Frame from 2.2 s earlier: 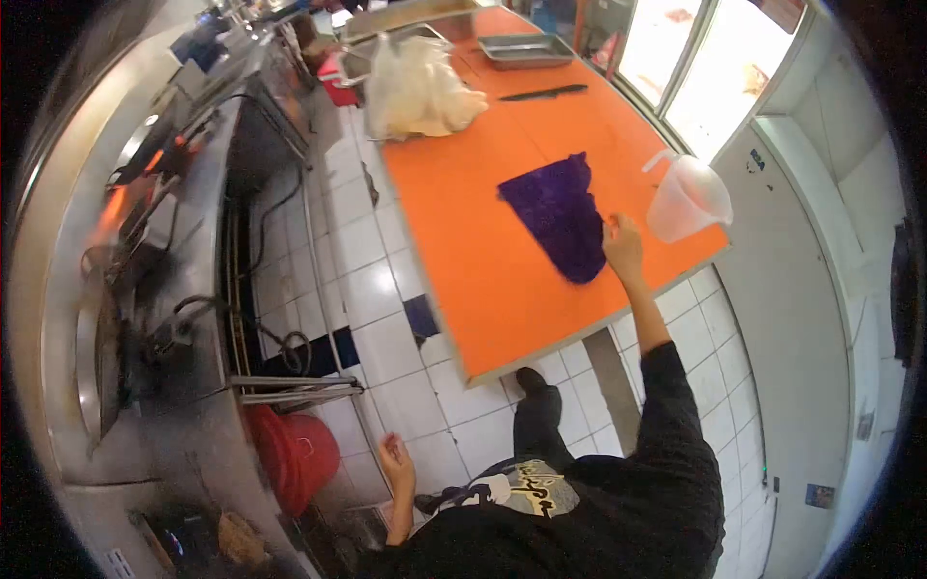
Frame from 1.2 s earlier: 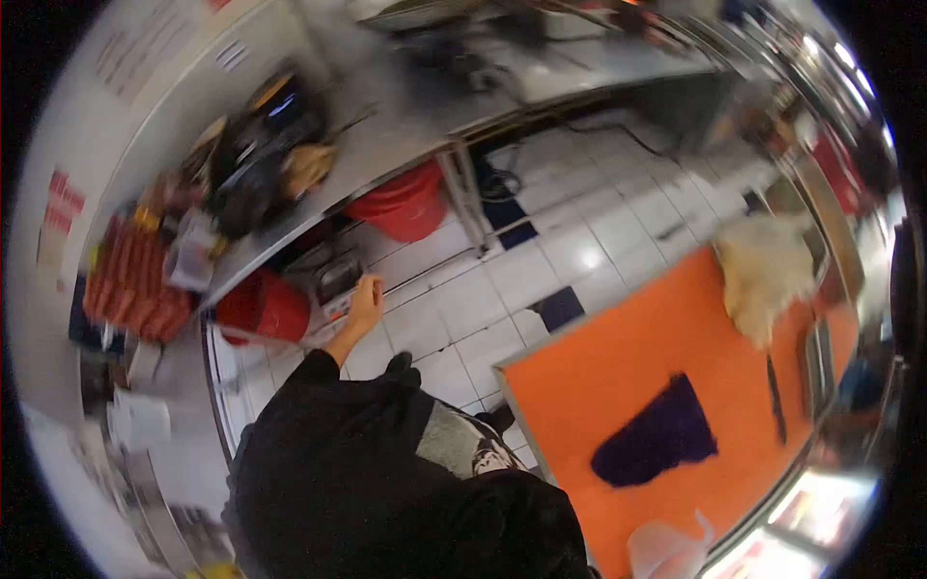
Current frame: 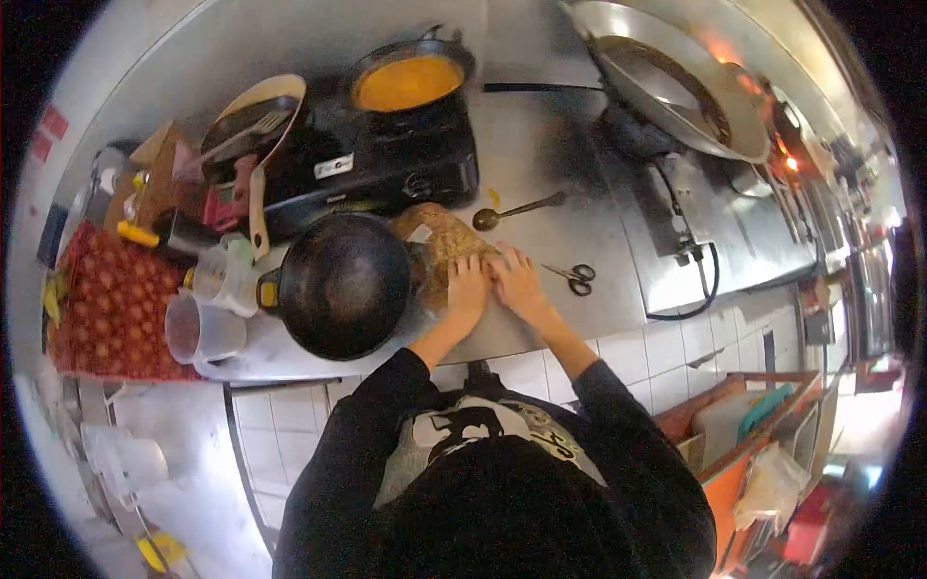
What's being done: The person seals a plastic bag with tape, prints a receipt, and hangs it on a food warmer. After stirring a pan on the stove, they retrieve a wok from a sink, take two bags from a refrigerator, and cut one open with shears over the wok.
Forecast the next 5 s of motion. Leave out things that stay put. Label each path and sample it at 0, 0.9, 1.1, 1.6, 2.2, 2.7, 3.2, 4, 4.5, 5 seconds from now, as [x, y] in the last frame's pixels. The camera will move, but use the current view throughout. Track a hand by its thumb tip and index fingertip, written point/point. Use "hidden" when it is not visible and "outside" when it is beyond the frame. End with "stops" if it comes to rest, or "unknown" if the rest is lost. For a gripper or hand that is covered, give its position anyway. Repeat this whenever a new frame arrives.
clear plastic bag of dark brown food: [461, 263] [407, 259] [446, 253] [190, 389] [215, 371] [230, 363] [269, 350] [236, 345] [235, 348] [227, 347]
black-handled kitchen shears: [571, 276] [571, 276] [571, 276] [571, 276] [571, 276] [571, 276] [569, 274] [284, 324] [269, 306] [257, 310]
left hand: [484, 275]/[478, 266] [451, 214]/[441, 189] [447, 249]/[438, 221] [227, 424]/[217, 407] [204, 369]/[200, 365] [214, 347]/[209, 345] [242, 337]/[241, 330] [230, 326]/[231, 321] [234, 330]/[232, 324] [227, 315]/[227, 313]
right hand: [500, 275]/[497, 257] [469, 185]/[458, 181] [476, 214]/[453, 214] [243, 413]/[229, 415] [218, 370]/[209, 356] [236, 352]/[231, 345] [584, 282]/[589, 268] [277, 339]/[286, 302] [261, 323]/[268, 303] [268, 327]/[272, 298]

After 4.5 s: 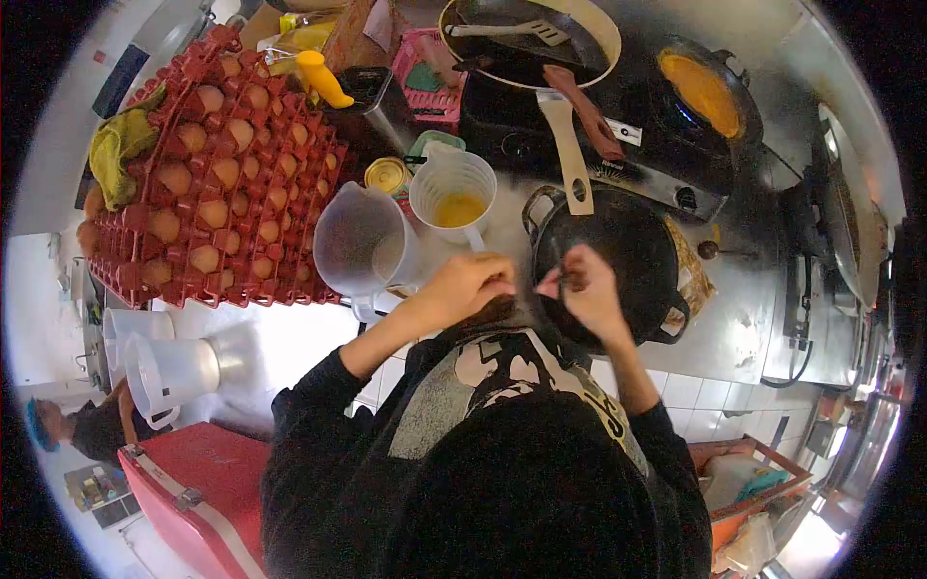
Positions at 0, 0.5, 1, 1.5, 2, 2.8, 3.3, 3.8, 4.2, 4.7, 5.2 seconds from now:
clear plastic bag of dark brown food: [490, 308] [471, 299] [472, 299] [489, 295] [485, 291] [485, 294] [485, 290] [487, 296] [478, 297] [459, 285] [452, 294]
black-handled kitchen shears: [566, 275] [552, 275] [550, 268] [553, 264] [525, 254] [518, 268] [522, 258] [512, 271] [496, 279] [471, 270] [453, 268]
left hand: [512, 291]/[505, 279] [504, 266]/[503, 262] [511, 260]/[517, 256] [537, 263]/[538, 257] [533, 241]/[525, 234] [481, 266]/[482, 256] [488, 258]/[488, 253] [507, 266]/[501, 262] [517, 262]/[509, 259] [501, 238]/[497, 236] [506, 221]/[509, 217]
right hand: [542, 289]/[563, 270] [565, 303]/[583, 271] [566, 288]/[573, 258] [557, 284]/[555, 259] [526, 280]/[529, 248] [527, 293]/[535, 257] [529, 285]/[539, 247] [520, 299]/[517, 268] [497, 295]/[486, 267] [466, 289]/[460, 257] [458, 282]/[457, 261]

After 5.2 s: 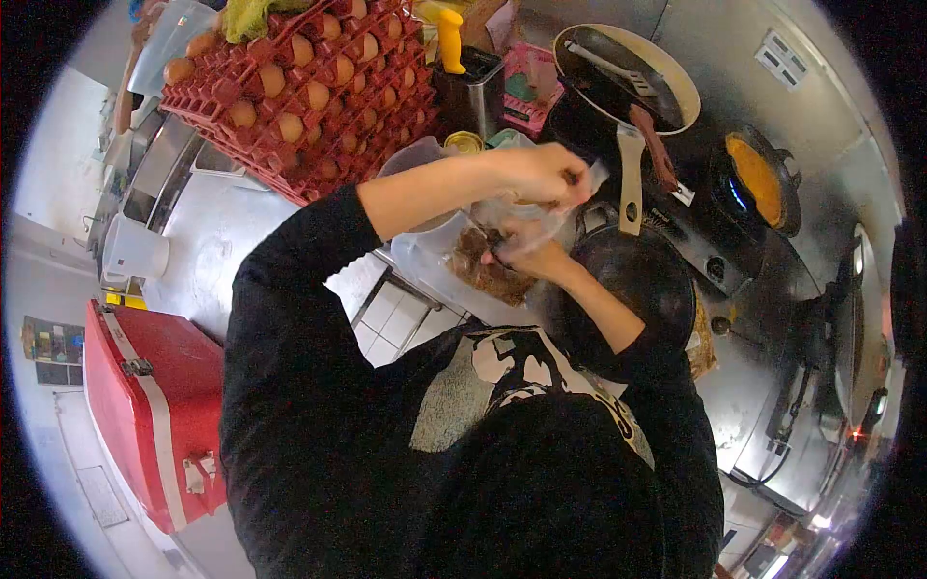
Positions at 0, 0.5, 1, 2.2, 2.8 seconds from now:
clear plastic bag of dark brown food: [490, 265] [513, 245] [511, 248] [499, 270] [617, 315]
black-handled kitchen shears: [497, 245] [725, 366] [706, 381] stops
left hand: [568, 206]/[572, 203] [540, 332]/[549, 329] [521, 297]/[531, 284] [506, 299]/[510, 256] [583, 336]/[589, 281]
right hand: [498, 257]/[504, 238] [711, 368]/[720, 364] [671, 303]/[684, 291] [581, 282]/[584, 277] [634, 341]/[662, 332]

